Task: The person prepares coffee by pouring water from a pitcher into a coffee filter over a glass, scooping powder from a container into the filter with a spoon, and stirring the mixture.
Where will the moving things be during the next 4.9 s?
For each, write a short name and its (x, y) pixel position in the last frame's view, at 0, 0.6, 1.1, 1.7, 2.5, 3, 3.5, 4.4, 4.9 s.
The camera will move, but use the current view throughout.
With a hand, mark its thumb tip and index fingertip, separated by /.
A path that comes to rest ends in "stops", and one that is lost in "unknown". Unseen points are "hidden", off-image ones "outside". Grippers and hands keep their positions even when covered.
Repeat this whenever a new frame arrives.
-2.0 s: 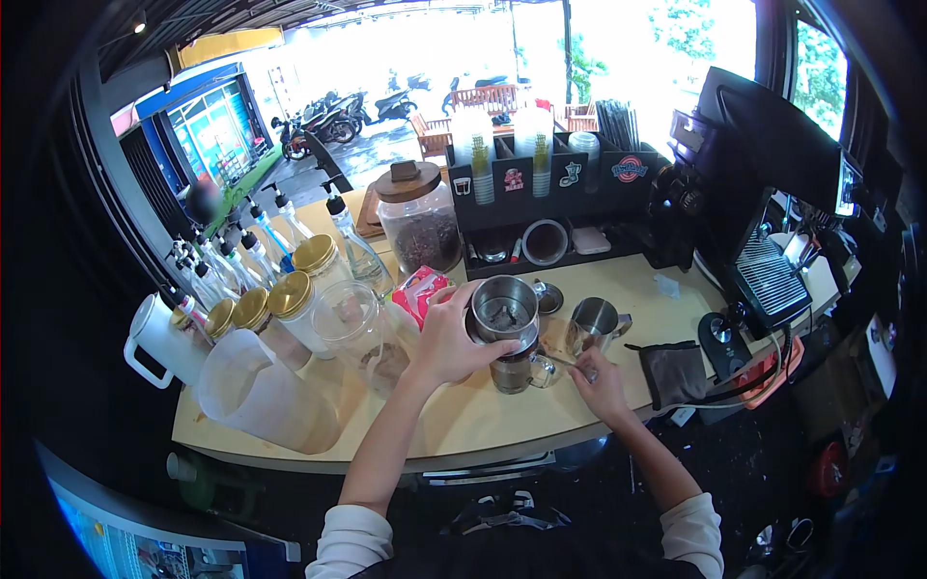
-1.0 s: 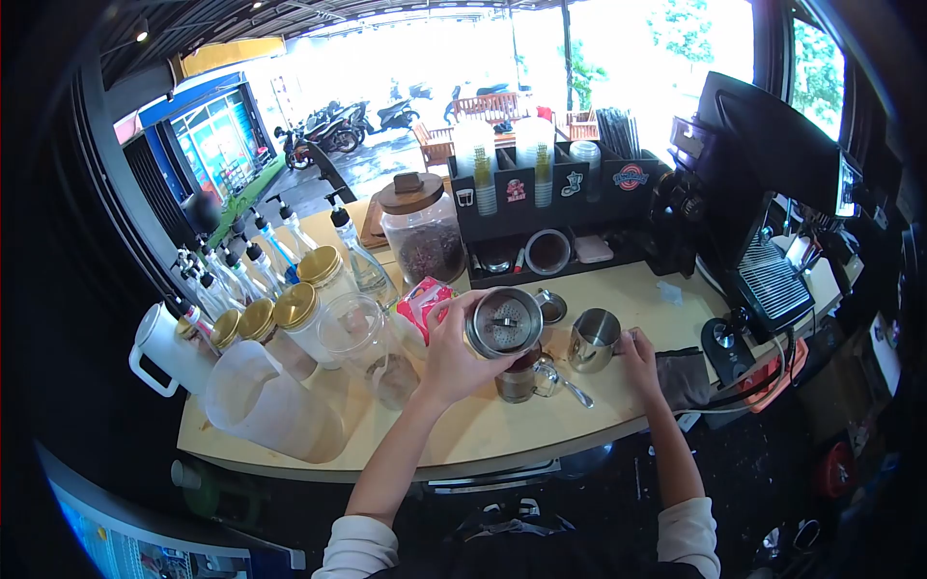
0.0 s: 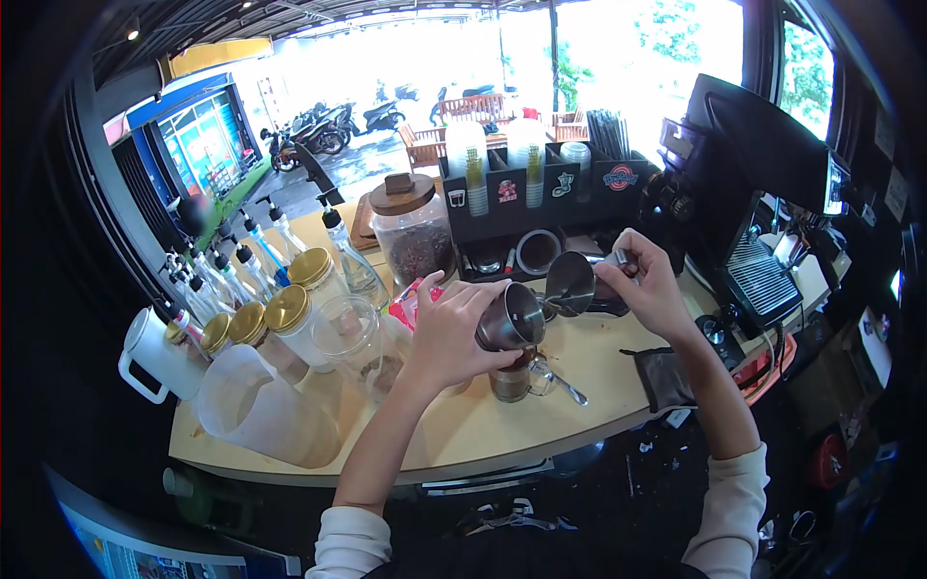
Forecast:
steel drip coffee filter: (513, 317) (512, 320) (510, 323) (510, 325) (509, 315) (504, 318) (503, 324) (508, 334) (491, 347)
small steel pitcher: (582, 285) (569, 286) (564, 281) (536, 272) (569, 274) (598, 321) (596, 331) stops
left hand: (515, 354)/(508, 284) (515, 355)/(504, 286) (519, 362)/(500, 291) (524, 358)/(494, 292) (515, 346)/(493, 285) (519, 350)/(485, 291) (519, 352)/(484, 298) (526, 367)/(476, 303) (380, 386)/(316, 363)
right hand: (599, 266)/(620, 268) (577, 269)/(599, 267) (567, 263)/(587, 257) (539, 252)/(560, 243) (575, 258)/(596, 254) (620, 300)/(630, 304) (620, 317)/(627, 324) (624, 317)/(621, 320) (648, 311)/(644, 307)

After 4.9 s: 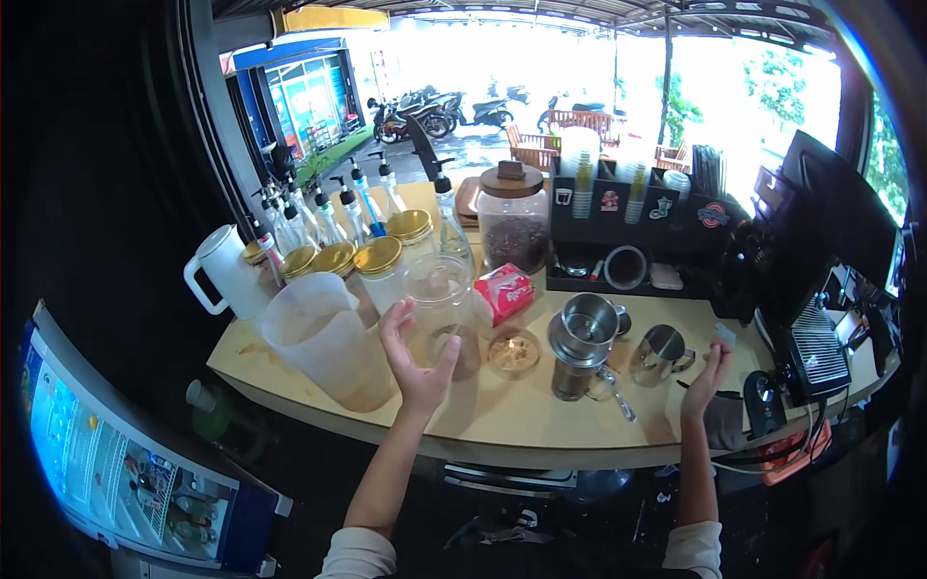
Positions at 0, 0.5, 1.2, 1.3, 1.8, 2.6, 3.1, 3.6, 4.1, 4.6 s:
clear jar of brown powder: (445, 316) (457, 312) (475, 344) (473, 344) (475, 346) hidden hidden (470, 339) (465, 331) (443, 316)
white plastic spoon: hidden hidden hidden hidden hidden hidden hidden (484, 337) (502, 306) (630, 313)
left hand: (458, 342)/(403, 303) (468, 360)/(430, 317) (466, 381)/(434, 326) stops
right hand: (713, 347)/(710, 342) (536, 344)/(534, 327) (482, 357)/(469, 347) (483, 354)/(469, 344) (475, 360)/(459, 346) (481, 360)/(469, 353) (472, 356)/(474, 350) (466, 350)/(463, 337) (504, 318)/(499, 303) (645, 320)/(640, 303)

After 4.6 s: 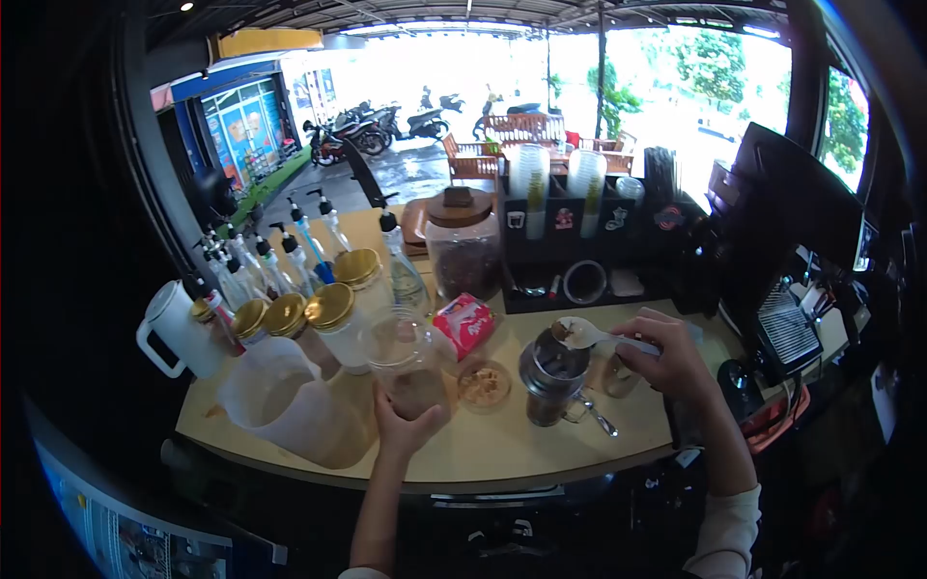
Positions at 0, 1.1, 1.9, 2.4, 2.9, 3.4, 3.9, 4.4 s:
white plastic spoon: (600, 337) (600, 335) (597, 355) (587, 361) (587, 348) (431, 318) (413, 381) hidden
right hand: (620, 351)/(613, 334) (622, 350)/(613, 331) (623, 376)/(615, 354) (617, 387)/(605, 361) (622, 380)/(606, 353) (462, 327)/(441, 315) (576, 329)/(567, 309) (658, 367)/(657, 357)

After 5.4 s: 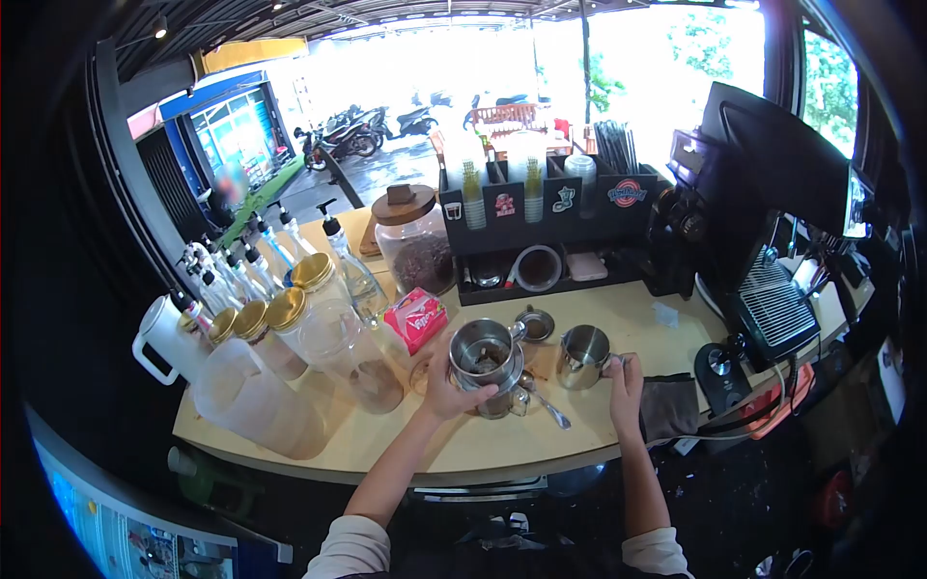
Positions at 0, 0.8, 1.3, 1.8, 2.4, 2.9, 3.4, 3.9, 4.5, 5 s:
small steel pitcher: (582, 356) (580, 355) (525, 328) (490, 316) (473, 312) (478, 310) (485, 302) (479, 297) (481, 296) (528, 299)
right hand: (615, 358)/(612, 366) (619, 345)/(625, 352) (575, 300)/(595, 302) (523, 286)/(546, 278) (507, 284)/(533, 278) (512, 282)/(538, 276) (514, 277)/(538, 269) (510, 271)/(530, 264) (508, 271)/(532, 265) (568, 278)/(582, 279)

